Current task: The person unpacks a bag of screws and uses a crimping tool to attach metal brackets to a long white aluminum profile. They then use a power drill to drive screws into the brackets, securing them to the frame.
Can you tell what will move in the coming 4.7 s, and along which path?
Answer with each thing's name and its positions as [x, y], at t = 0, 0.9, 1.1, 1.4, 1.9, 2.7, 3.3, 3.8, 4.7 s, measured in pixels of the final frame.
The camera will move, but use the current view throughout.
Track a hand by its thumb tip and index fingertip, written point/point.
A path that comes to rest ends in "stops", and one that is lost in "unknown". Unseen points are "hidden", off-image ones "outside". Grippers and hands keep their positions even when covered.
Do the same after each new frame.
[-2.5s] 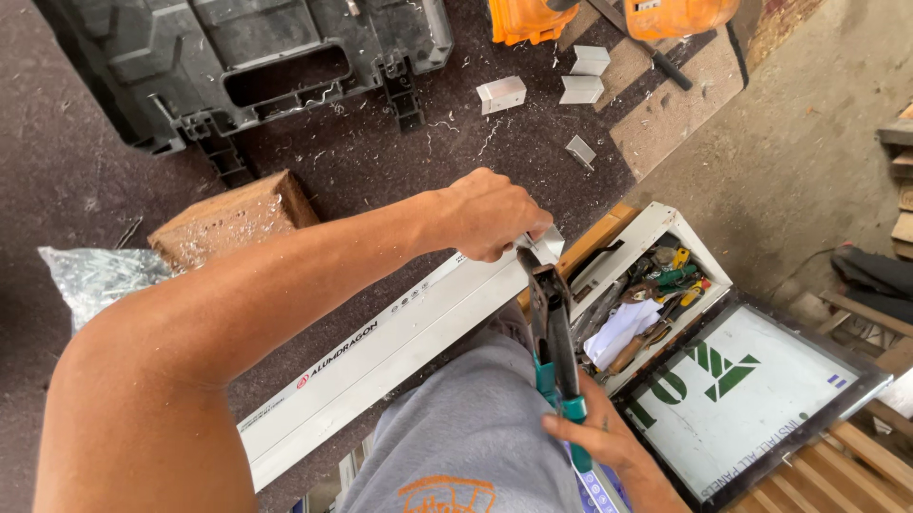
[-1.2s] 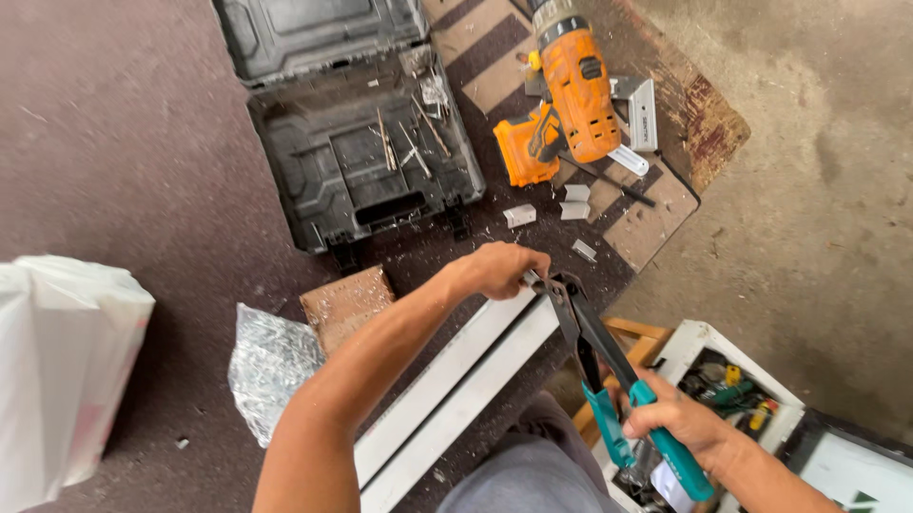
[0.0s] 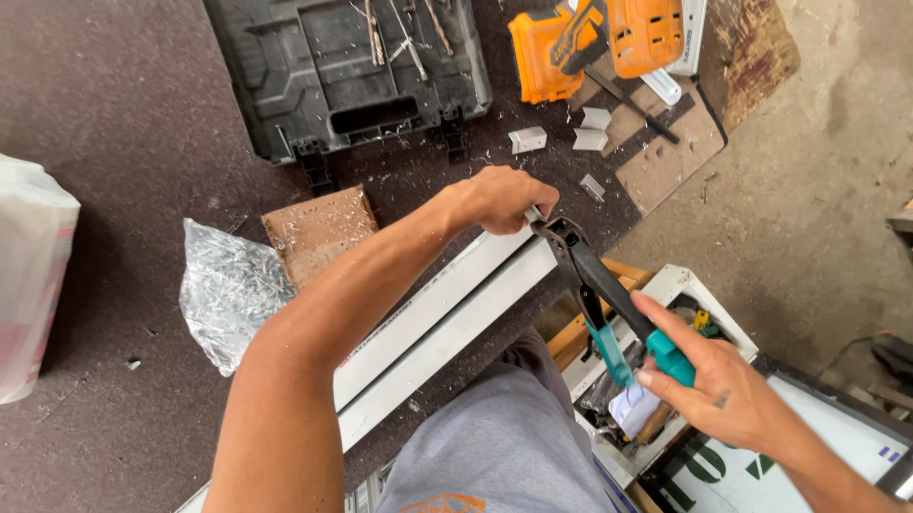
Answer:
hand rivet gun with teal grips: [606, 299] [605, 295] [602, 285] [603, 305] [597, 303] [730, 294] [714, 69] stops
orange cordless drill: [613, 36] [613, 36] [613, 36] [613, 36] [613, 36] [613, 36] [613, 36] [609, 7] [656, 212]
long white aluminum profile: [407, 325] [402, 334] [391, 343] [396, 341] [401, 331] [420, 302] [430, 291] [318, 389] [331, 395]
left hand: [516, 220]/[539, 214] [516, 218]/[538, 214] [514, 220]/[537, 218] [514, 218]/[536, 213] [519, 215]/[539, 211] [506, 225]/[533, 196] [505, 229]/[531, 191] [497, 232]/[526, 195] [514, 220]/[537, 189]
right hand: [640, 376]/[641, 292] [624, 365]/[629, 313] [652, 358]/[638, 290] [619, 371]/[600, 332] [612, 376]/[591, 330] [736, 368]/[735, 349] [667, 104]/[712, 73] outside [679, 262]/[673, 220]

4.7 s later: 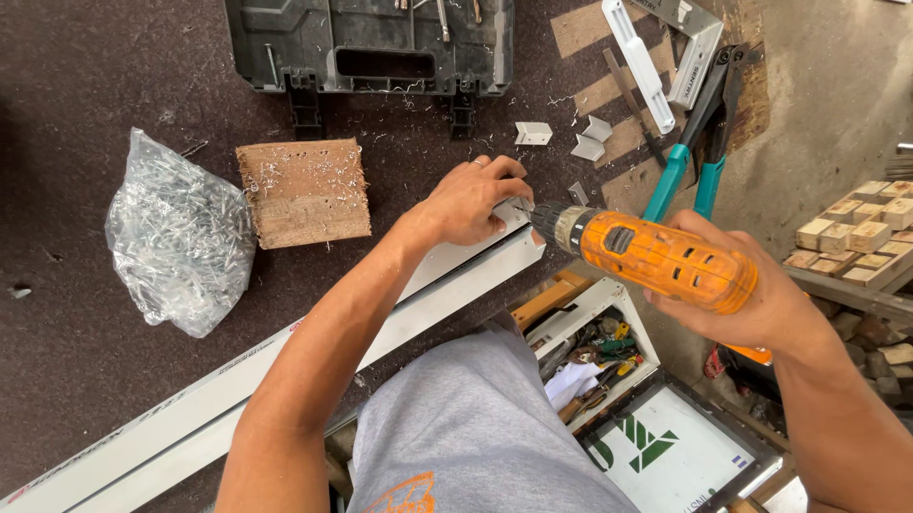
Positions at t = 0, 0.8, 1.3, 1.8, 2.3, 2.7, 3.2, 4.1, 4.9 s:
orange cordless drill: [659, 259] [691, 252] [715, 300] [748, 349] [739, 366] [735, 367] [729, 368] [713, 347] outside
long white aluminum profile: [250, 370] [243, 374] [212, 483] stops
left hand: [495, 228]/[527, 203] [497, 220]/[531, 194] [528, 241]/[534, 212] [533, 261]/[535, 247] [522, 274]/[526, 250] [511, 289]/[523, 241] [499, 280]/[505, 260] outside [431, 227]/[441, 189]
right hand: [658, 310]/[662, 269] [679, 294]/[667, 256] [688, 325]/[713, 273] [693, 359]/[720, 307] [680, 367]/[700, 312] [676, 366]/[685, 308] [670, 365]/[678, 300] [660, 341]/[666, 284] outside

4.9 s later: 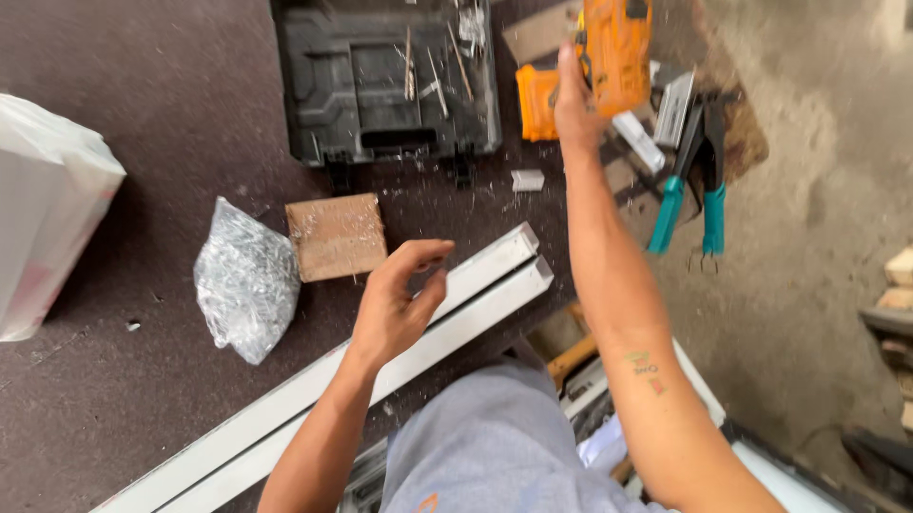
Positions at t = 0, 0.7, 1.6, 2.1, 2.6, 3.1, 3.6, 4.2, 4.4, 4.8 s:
hand rivet gun with teal grips: [695, 168] [671, 170] [676, 308] [585, 362] [578, 359] [574, 352] [584, 370] [571, 367] [573, 360] [595, 344]
orange cordless drill: [602, 60] [600, 94] stops
small silver blind rivet: hidden [211, 289] [430, 285] [554, 283] [557, 293] [531, 289] [539, 295] [547, 297] [547, 293] [548, 258]
left hand: [442, 276]/[447, 247] [250, 261]/[242, 240] [156, 396]/[149, 385] [527, 269]/[539, 265] [544, 287]/[557, 275] [544, 298]/[553, 276] [544, 302]/[543, 277] [536, 284]/[545, 276] [536, 285]/[541, 285] [507, 279]/[515, 232]
right hand: [567, 54]/[594, 35] [656, 189]/[711, 167] [727, 321]/[689, 265] [612, 388]/[567, 322] [597, 382]/[558, 319] [579, 371]/[564, 327] [623, 395]/[561, 327] [594, 396]/[560, 353] [598, 386]/[559, 330] [617, 348]/[572, 330]

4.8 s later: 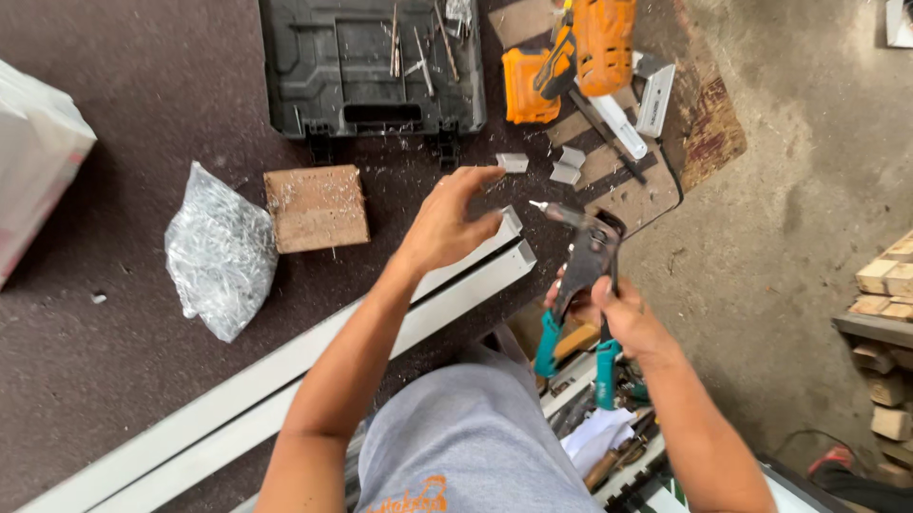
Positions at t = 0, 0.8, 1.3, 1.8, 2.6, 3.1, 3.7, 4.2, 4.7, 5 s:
hand rivet gun with teal grips: [583, 285] [582, 288] [567, 297] [581, 311] [586, 315] [581, 317] [599, 322] [573, 333] [588, 333] [578, 334]
long white aluminum profile: [271, 373] [251, 363] [248, 365] [287, 346] [299, 359] [312, 347] [386, 308] [386, 314] [369, 324] [362, 326]
left hand: [498, 227]/[506, 179] [500, 264]/[517, 206] [517, 244]/[522, 216] [522, 244]/[531, 220] [527, 249]/[535, 233] [527, 250]/[536, 233] [522, 253]/[526, 241] stops
right hand: [605, 287]/[562, 279] [552, 248]/[565, 270] [581, 305]/[563, 274] [594, 344]/[583, 339] [602, 361]/[592, 321] [576, 366]/[580, 349] [614, 386]/[606, 363] [572, 389]/[577, 372] [607, 399]/[591, 348] [578, 385]/[571, 369]

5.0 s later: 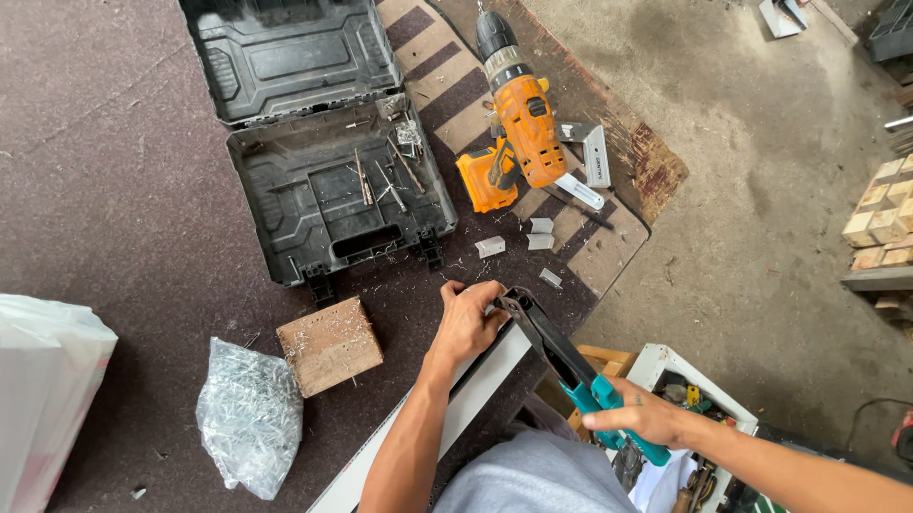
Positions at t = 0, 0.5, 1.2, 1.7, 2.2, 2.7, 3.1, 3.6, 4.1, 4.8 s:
hand rivet gun with teal grips: [573, 370] [585, 370] [631, 293] [597, 230] [594, 242] stops
long white aluminum profile: [374, 449] [349, 473] [377, 462] [360, 482] [350, 503] [332, 489] stops
long white aluminum profile: [464, 410] [464, 410] outside outside outside outside outside outside outside [387, 508]
small aluminum angle bracket: [551, 278] [551, 278] [551, 278] [551, 278] [528, 274] [521, 309] [464, 269] stops
small aluminum angle bracket: [539, 242] [539, 242] [539, 242] [539, 242] [539, 242] [539, 242] [539, 242] [505, 254] [499, 250] [499, 250]
small aluminum angle bracket: hidden hidden hidden hidden hidden hidden hidden hidden [533, 252] [507, 345]
left hand: [504, 315]/[503, 304] [506, 324]/[502, 282] [468, 366]/[451, 313] [448, 417]/[433, 355] [466, 414]/[413, 370] [468, 400]/[452, 360] [456, 391]/[454, 360] [476, 394]/[476, 362] [481, 390]/[475, 353] [489, 360]/[502, 333]
right hand: [591, 419]/[581, 403] [588, 427]/[589, 418] [609, 328]/[620, 322] [556, 268]/[583, 239] [529, 289]/[534, 280] [523, 316]/[525, 313] [497, 263]/[498, 243] [507, 263]/[518, 256] [541, 254]/[537, 251] [520, 341]/[516, 335]

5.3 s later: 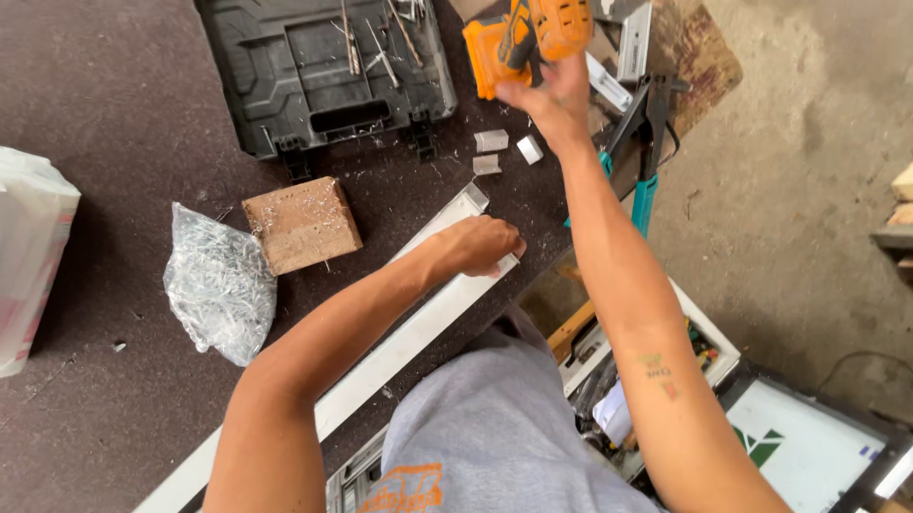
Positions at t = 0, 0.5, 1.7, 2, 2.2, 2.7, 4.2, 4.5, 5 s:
orange cordless drill: [535, 36] [623, 52] [547, 283] [530, 288] [544, 286] [538, 291] [532, 276] [537, 272] [520, 276]
long white aluminum profile: [364, 382] [368, 373] [370, 396] [390, 390] [397, 380] [397, 378] [386, 386] stops
right hand: [507, 91]/[549, 25] [587, 69]/[600, 41] [617, 334]/[619, 290] [615, 324]/[617, 281] [633, 328]/[631, 277] [615, 322]/[629, 277] [625, 313]/[629, 264] [633, 312]/[632, 263] [620, 314]/[619, 264]

